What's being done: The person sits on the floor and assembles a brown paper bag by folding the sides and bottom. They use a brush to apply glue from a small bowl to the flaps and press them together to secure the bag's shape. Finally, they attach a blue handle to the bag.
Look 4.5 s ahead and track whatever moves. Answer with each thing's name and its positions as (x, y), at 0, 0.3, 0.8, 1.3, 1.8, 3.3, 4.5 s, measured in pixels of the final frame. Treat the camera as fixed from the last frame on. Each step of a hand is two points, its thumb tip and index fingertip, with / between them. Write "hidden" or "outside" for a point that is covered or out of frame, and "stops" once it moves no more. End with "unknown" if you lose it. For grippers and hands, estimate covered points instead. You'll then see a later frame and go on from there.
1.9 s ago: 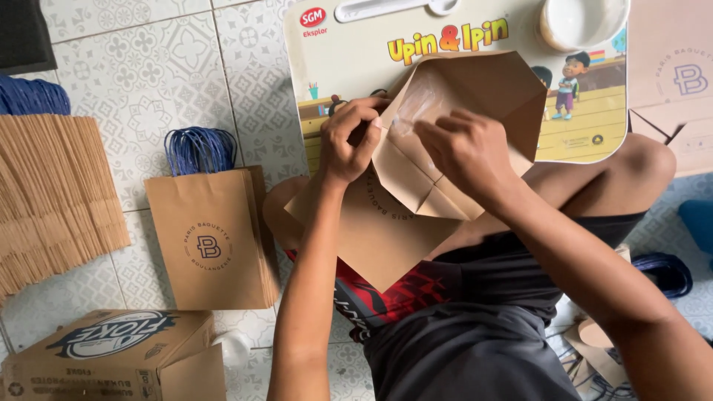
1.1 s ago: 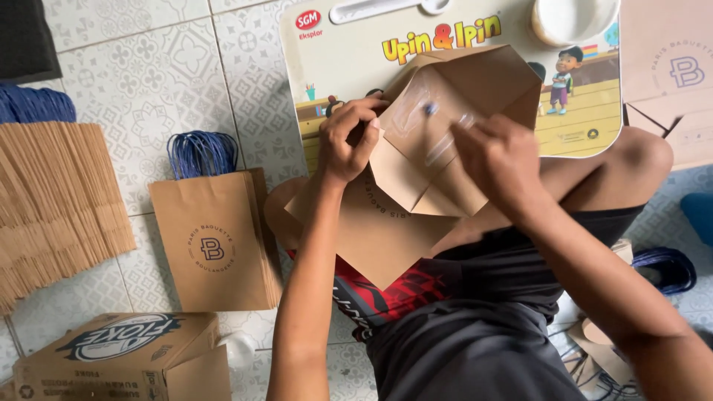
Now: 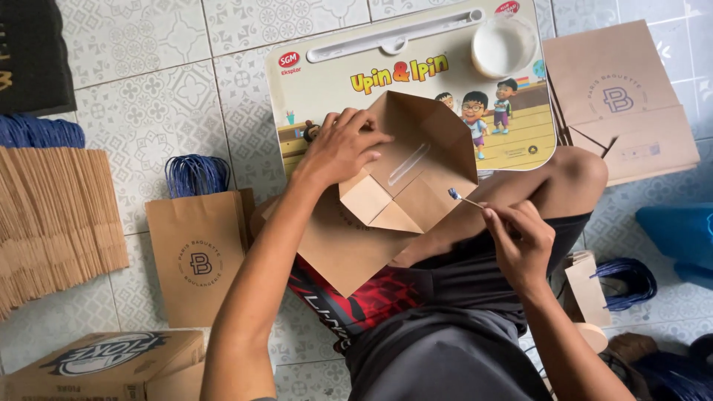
brown paper bag with unfolded bottom flaps: (370, 197) (373, 199) (358, 197) (348, 142) (373, 123) (375, 119) (377, 118)
small blue-tipped glue brush: (471, 202) (464, 154) (410, 139) (473, 183) (429, 259) (494, 38) (362, 124)
left hand: (378, 154)/(383, 142) (344, 223)/(348, 216) (389, 254)/(393, 249) (325, 222)/(317, 218) (337, 150)/(330, 142) (355, 165)/(333, 139) (338, 152)/(331, 135)
right hand: (486, 207)/(486, 204) (480, 154)/(474, 147) (431, 137)/(430, 124) (490, 189)/(494, 178) (433, 260)/(433, 263) (505, 35)/(514, 37) (377, 124)/(379, 128)

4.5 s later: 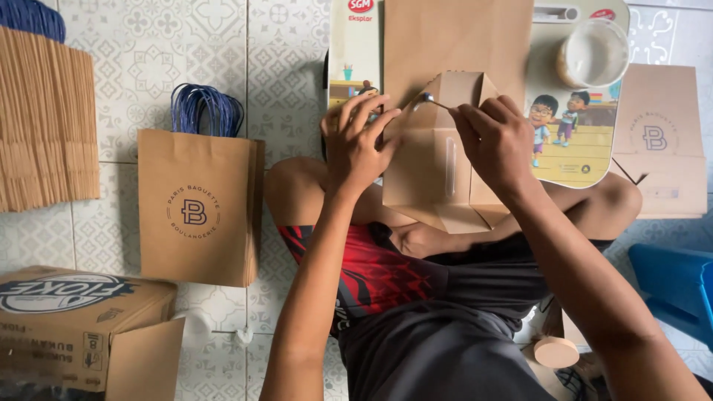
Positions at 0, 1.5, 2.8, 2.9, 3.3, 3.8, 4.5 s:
brown paper bag with unfolded bottom flaps: (455, 100) (454, 111) (472, 102) (470, 103) (469, 105) (466, 107) (473, 107)
small blue-tipped glue brush: (441, 105) (450, 92) (437, 122) (429, 125) (436, 126) (451, 114) (477, 105)
left hand: (400, 132)/(399, 113) (415, 150)/(396, 118) (430, 155)/(418, 108) (428, 158)/(418, 107) (425, 154)/(415, 111) (429, 159)/(415, 110) (439, 160)/(421, 111)
right hand: (460, 108)/(460, 113) (471, 100)/(475, 108) (455, 120)/(454, 122) (446, 126)/(443, 128) (456, 126)/(448, 126) (468, 121)/(465, 120) (492, 107)/(492, 109)

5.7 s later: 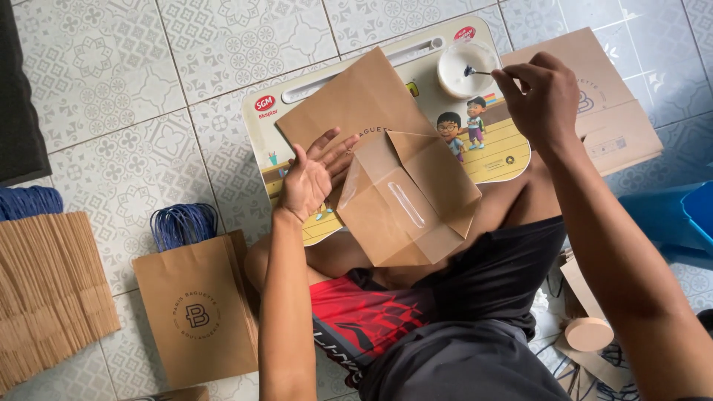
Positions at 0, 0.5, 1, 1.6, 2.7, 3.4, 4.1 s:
brown paper bag with unfolded bottom flaps: (379, 156) (376, 141) (371, 137) (373, 139) (376, 140) (372, 147) (360, 163)
small blue-tipped glue brush: (482, 72) (416, 136) (383, 133) (373, 138) (394, 124) (464, 77) (454, 60)
left hand: (295, 147)/(338, 130) (311, 123)/(357, 117) (319, 117)/(364, 128) (322, 120)/(366, 131) (326, 121)/(369, 133) (311, 133)/(357, 138) (296, 156)/(337, 153)
right hand: (497, 72)/(504, 70) (433, 142)/(434, 144) (398, 140)/(401, 143) (386, 145)/(390, 152) (409, 129)/(408, 140) (480, 83)/(485, 78) (466, 57)/(470, 53)

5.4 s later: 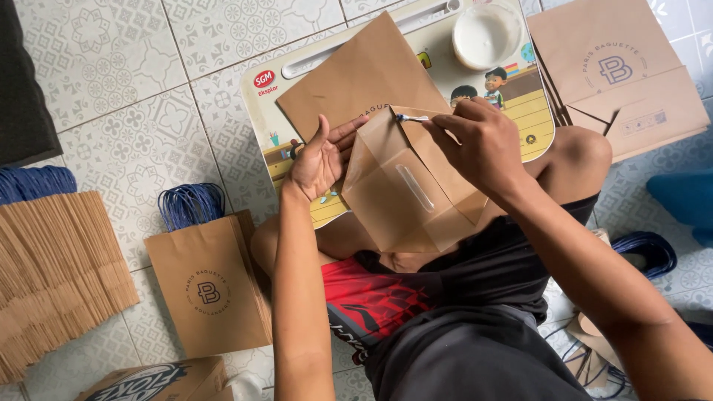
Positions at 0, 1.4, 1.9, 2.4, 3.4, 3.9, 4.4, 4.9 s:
brown paper bag with unfolded bottom flaps: (385, 134) (377, 133) (373, 134) (354, 135) (390, 126) (388, 119) (390, 120) (403, 117)
small blue-tipped glue brush: (418, 119) (436, 116) (418, 115) (389, 110) (411, 98) (395, 115) (420, 102) (464, 128)
left hand: (320, 114)/(369, 118) (313, 118)/(359, 124) (310, 120)/(356, 124) (288, 127)/(336, 127) (329, 107)/(375, 114) (328, 99)/(374, 108) (331, 95)/(377, 109) (383, 157)/(354, 93)
right hand: (435, 123)/(436, 127) (454, 118)/(457, 121) (436, 116)/(439, 119) (408, 108)/(410, 110) (431, 98)/(431, 103) (411, 120)/(411, 123) (439, 103)/(442, 110) (478, 126)/(476, 131)

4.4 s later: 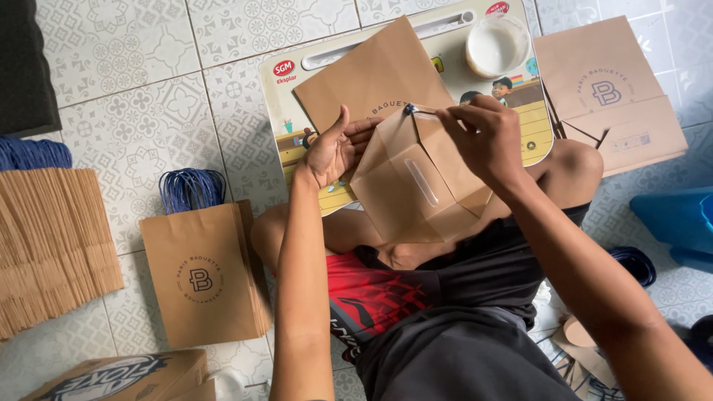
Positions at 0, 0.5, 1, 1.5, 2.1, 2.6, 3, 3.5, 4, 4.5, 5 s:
brown paper bag with unfolded bottom flaps: (394, 130) (408, 126) (415, 111) (413, 116) (403, 112) (395, 115) (405, 103) (403, 101) (401, 96) (396, 96) (394, 97)
small blue-tipped glue brush: (424, 111) (464, 136) (455, 162) (462, 167) (484, 104) (455, 96) (466, 95) (475, 99) (471, 90) (464, 82) (458, 81)
left hand: (340, 107)/(382, 120) (391, 162)/(362, 104) (371, 149)/(359, 106) (371, 164)/(357, 132) (390, 157)/(385, 141) (417, 148)/(432, 142) (390, 157)/(399, 145) (358, 153)/(356, 132) (352, 151)/(366, 148) (353, 154)/(379, 158) (383, 143)/(421, 139)
right hand: (442, 112)/(445, 118) (477, 133)/(475, 138) (468, 159)/(468, 155) (476, 164)/(472, 165) (482, 120)/(468, 121) (448, 129)/(465, 122) (451, 118)/(476, 120) (451, 123)/(478, 126) (452, 112)/(474, 114) (447, 105)/(469, 104) (452, 103)/(465, 101)

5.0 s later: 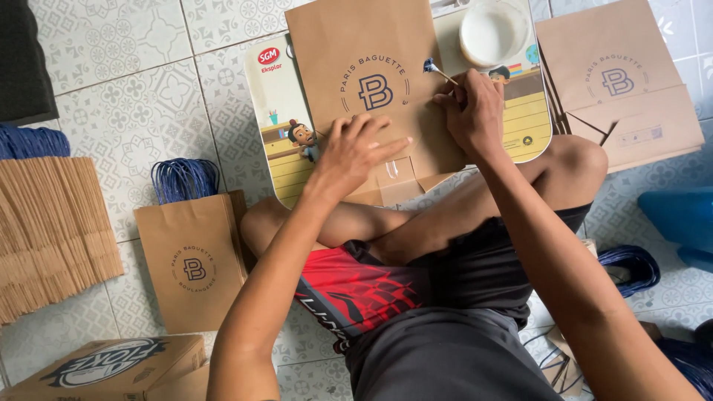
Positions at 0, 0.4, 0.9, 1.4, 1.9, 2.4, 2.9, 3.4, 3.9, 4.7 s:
brown paper bag with unfolded bottom flaps: (377, 97) (377, 100) (357, 110) (343, 137) (332, 138) (331, 140) stops
small blue-tipped glue brush: (442, 74) (444, 74) (464, 74) (420, 144) (407, 162) (406, 154) (408, 150) (408, 168) (398, 170) (405, 160)
left hand: (370, 146)/(409, 138) (369, 151)/(408, 147) (378, 160)/(400, 138) (382, 172)/(383, 143) (379, 176)/(386, 141) (377, 178)/(386, 144) (376, 177)/(383, 143) (376, 179)/(383, 145) (378, 177)/(384, 143) (382, 170)/(382, 135)
right hand: (439, 97)/(451, 93) (440, 99)/(452, 94) (454, 95)/(458, 91) (442, 153)/(452, 155) (432, 166)/(427, 160) (428, 158)/(437, 163) (430, 154)/(430, 154) (432, 167)/(434, 171) (415, 169)/(419, 173) (423, 158)/(440, 162)

